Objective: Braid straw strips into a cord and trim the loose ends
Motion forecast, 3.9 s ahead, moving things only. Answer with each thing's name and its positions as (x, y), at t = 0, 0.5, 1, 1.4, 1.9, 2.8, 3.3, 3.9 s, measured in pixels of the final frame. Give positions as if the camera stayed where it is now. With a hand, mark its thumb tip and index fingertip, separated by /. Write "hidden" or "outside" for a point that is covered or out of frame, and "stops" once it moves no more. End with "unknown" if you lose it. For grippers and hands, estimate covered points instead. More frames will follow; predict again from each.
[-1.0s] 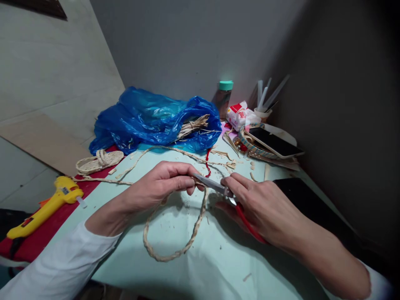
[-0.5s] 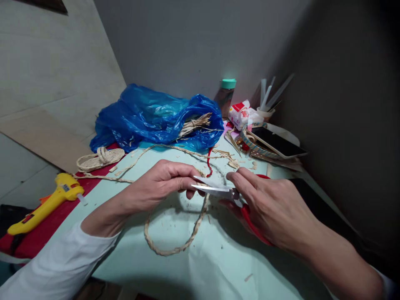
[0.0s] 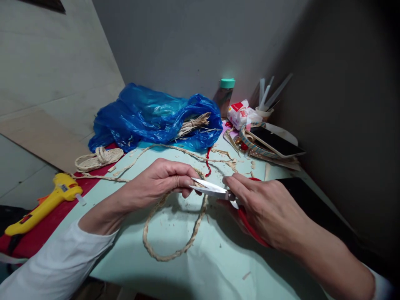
red-handled scissors: (231, 197) (243, 200) (310, 121) (361, 44) (382, 20) (354, 15) outside (377, 41)
braided straw cord: (201, 215) (206, 195) (201, 121) (214, 63) (231, 51) (203, 72) (197, 74) (224, 72)
straw scraps: (209, 222) (209, 222) (209, 222) (216, 210) (209, 205) (209, 205) (280, 256) (258, 256)
left hand: (200, 179)/(200, 193) (197, 173)/(203, 175) (187, 127)/(189, 125) (208, 200)/(210, 185) (203, 170)/(201, 157) (236, 173)/(235, 158) outside/(305, 262) (258, 185)/(257, 169)
right hand: (232, 199)/(232, 200) (231, 190)/(238, 200) (272, 115)/(277, 127) (328, 21)/(323, 47) outside/(339, 23) outside/(305, 26) outside/(322, 13) (327, 21)/(330, 48)

